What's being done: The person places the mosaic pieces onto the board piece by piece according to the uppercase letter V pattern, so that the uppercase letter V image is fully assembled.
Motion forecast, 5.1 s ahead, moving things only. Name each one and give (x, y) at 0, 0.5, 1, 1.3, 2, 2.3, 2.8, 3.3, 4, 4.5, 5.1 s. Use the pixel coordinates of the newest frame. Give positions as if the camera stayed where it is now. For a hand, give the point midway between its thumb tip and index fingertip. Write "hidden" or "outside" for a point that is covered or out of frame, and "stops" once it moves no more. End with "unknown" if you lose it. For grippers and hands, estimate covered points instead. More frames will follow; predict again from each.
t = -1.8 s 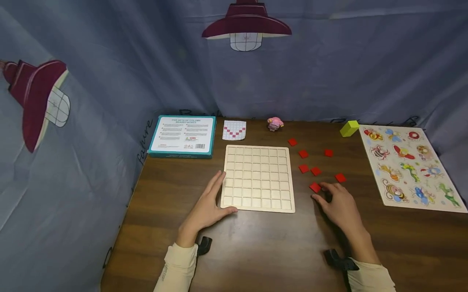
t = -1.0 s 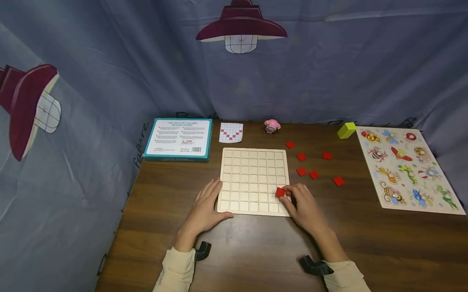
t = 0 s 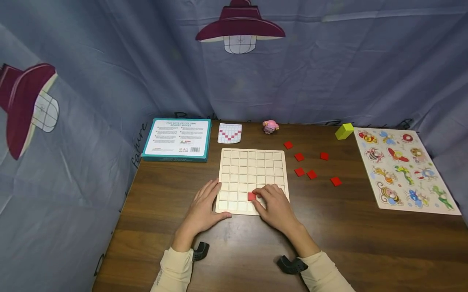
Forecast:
red square mosaic tile: (336, 181) (336, 181) (336, 181) (336, 181) (336, 181) (337, 181) (339, 180) (340, 180) (324, 176) (284, 178) (246, 184)
right hand: (257, 197) (258, 197) (256, 198) (270, 188) (340, 180) (342, 182) (346, 179) (347, 181) (331, 177) (290, 180) (252, 186)

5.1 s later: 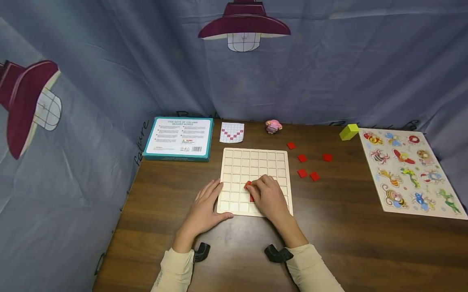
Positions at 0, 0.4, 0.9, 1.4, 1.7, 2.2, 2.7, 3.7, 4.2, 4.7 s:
red square mosaic tile: (314, 176) (314, 176) (314, 176) (314, 176) (314, 176) (316, 175) (317, 175) (290, 171) (251, 175) (238, 178)
right hand: (255, 187) (255, 185) (255, 186) (250, 188) (250, 187) (292, 175) (325, 177) (298, 174) (259, 176) (244, 179)

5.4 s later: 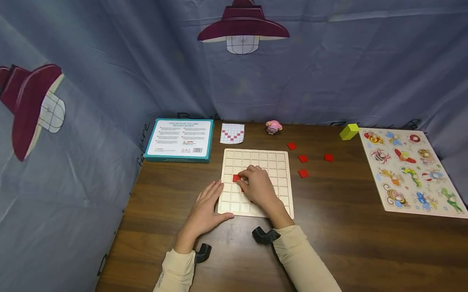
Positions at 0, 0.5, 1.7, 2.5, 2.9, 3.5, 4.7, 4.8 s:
red square mosaic tile: (303, 173) (303, 173) (304, 173) (265, 167) (237, 168) (229, 170) stops
right hand: (242, 179) (263, 175) (313, 175) (271, 169) (243, 169) (234, 170) (337, 161) (338, 161)

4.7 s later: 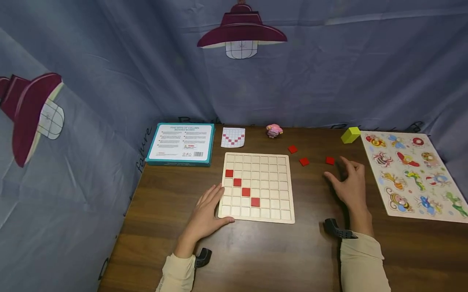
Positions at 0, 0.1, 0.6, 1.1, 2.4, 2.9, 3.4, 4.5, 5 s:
red square mosaic tile: (331, 161) (331, 161) (325, 168) (324, 169) (268, 192) stops
right hand: (338, 165) (339, 164) (335, 167) (334, 170) (276, 194) (271, 195) (270, 194) (315, 161) (316, 165)

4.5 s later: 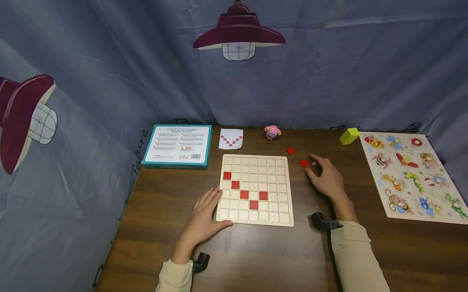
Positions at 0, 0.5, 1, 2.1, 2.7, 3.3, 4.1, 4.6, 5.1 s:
red square mosaic tile: (304, 164) (306, 165) (300, 172) (272, 187) stops
red square mosaic tile: (291, 151) (291, 151) (291, 151) (291, 151) (291, 151) (291, 151) (291, 150) (293, 151) (294, 161)
right hand: (313, 163) (314, 166) (308, 173) (280, 188) (279, 187) (301, 156) (300, 150) (301, 152) (301, 163)

